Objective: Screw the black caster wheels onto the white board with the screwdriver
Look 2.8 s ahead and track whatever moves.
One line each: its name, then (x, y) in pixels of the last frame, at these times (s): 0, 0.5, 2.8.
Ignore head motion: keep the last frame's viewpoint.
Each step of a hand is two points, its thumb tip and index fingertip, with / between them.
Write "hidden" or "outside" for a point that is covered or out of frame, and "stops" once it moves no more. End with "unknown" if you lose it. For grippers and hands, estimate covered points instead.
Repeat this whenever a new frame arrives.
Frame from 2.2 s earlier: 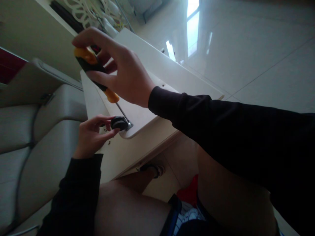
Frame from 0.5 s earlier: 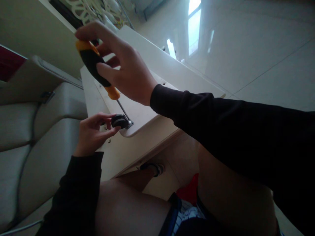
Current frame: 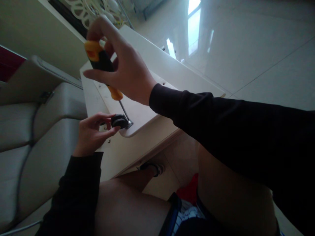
right hand: (92, 72)/(85, 42) (101, 70)/(86, 35) (97, 67)/(82, 38)

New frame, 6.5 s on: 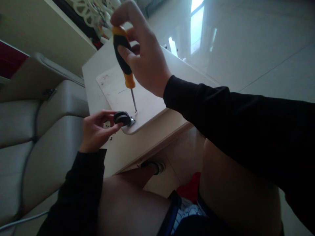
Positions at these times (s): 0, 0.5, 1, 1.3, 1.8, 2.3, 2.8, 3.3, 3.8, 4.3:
yellow and black screwdriver: (127, 67) (133, 67) (134, 69) (132, 69) (120, 80) (116, 78) (84, 101) (114, 149) (122, 143) (114, 147)
black caster wheel: (123, 119) (75, 113) (113, 114) stops
small screw: (136, 113) (131, 112) (127, 113) (123, 113) (126, 118) hidden hidden hidden hidden hidden
left hand: (124, 124)/(119, 114) (76, 114)/(69, 113) (115, 117)/(112, 112) (110, 117)/(105, 108) (126, 120)/(128, 117) (113, 120)/(116, 119) (110, 122)/(113, 120) (106, 126)/(107, 122) (101, 136)/(103, 131) (103, 135)/(105, 131)
right hand: (126, 59)/(115, 27) (137, 55)/(130, 25) (137, 56)/(136, 23) (133, 55)/(137, 23) (117, 64)/(119, 33) (114, 63)/(112, 31) (102, 101)/(48, 67) (126, 163)/(120, 167) (130, 158)/(130, 157) (130, 156)/(122, 158)

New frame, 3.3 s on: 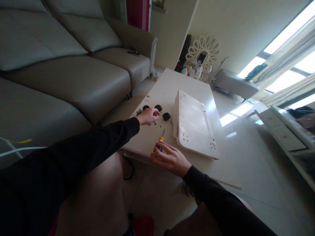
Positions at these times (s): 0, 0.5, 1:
yellow and black screwdriver: (161, 141) (156, 138) (151, 136)
left hand: (158, 117)/(159, 116) (149, 118)/(151, 117) (151, 119)/(153, 118)
right hand: (156, 157)/(153, 156) (150, 153)/(148, 153) (153, 153)/(146, 147)

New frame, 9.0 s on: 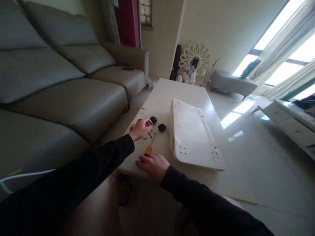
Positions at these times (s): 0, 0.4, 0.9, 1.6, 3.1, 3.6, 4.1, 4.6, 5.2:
yellow and black screwdriver: (149, 150) (149, 150) (149, 151) (149, 149) (169, 128) (170, 127) (183, 120) (238, 126) (241, 141)
left hand: (151, 127)/(152, 126) (150, 128)/(150, 126) (150, 129)/(150, 128) (152, 131)/(152, 131) (157, 134)/(156, 134) (151, 133)/(151, 133) (154, 134)/(154, 132) (166, 146)/(163, 147) (177, 159)/(167, 157)
right hand: (143, 166)/(138, 164) (143, 164)/(142, 166) (144, 165)/(145, 168) (144, 161)/(143, 163) (172, 129)/(176, 119) (174, 128)/(177, 119) (189, 121)/(193, 111) (247, 126)/(255, 122) (253, 137)/(258, 136)

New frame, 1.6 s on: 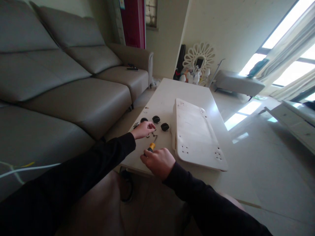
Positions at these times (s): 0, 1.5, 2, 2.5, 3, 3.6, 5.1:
yellow and black screwdriver: (152, 147) (172, 127) (173, 126) (186, 119) (243, 126) (246, 142) (237, 140)
left hand: (156, 130)/(155, 130) (160, 132)/(159, 133) (154, 132)/(154, 132) (157, 133)/(158, 131) (168, 145)/(166, 145) (180, 158)/(170, 155) (180, 161)/(171, 158)
right hand: (147, 158)/(146, 161) (176, 128)/(179, 118) (177, 127)/(180, 118) (192, 120)/(197, 111) (253, 127)/(261, 123) (259, 138)/(265, 137) (250, 132)/(249, 134)

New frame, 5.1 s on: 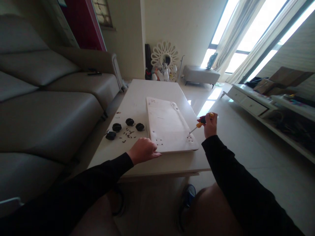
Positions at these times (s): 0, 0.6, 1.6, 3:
yellow and black screwdriver: (201, 123) (200, 124) (190, 151) (170, 152)
white board: (167, 123) (169, 123) (172, 134) (176, 132)
left hand: (159, 154)/(150, 155) (157, 152)/(148, 154) (136, 134)/(127, 136) (140, 135)/(141, 126)
right hand: (207, 113)/(208, 115) (203, 115)/(201, 115) (194, 148)/(195, 145) (173, 150)/(175, 145)

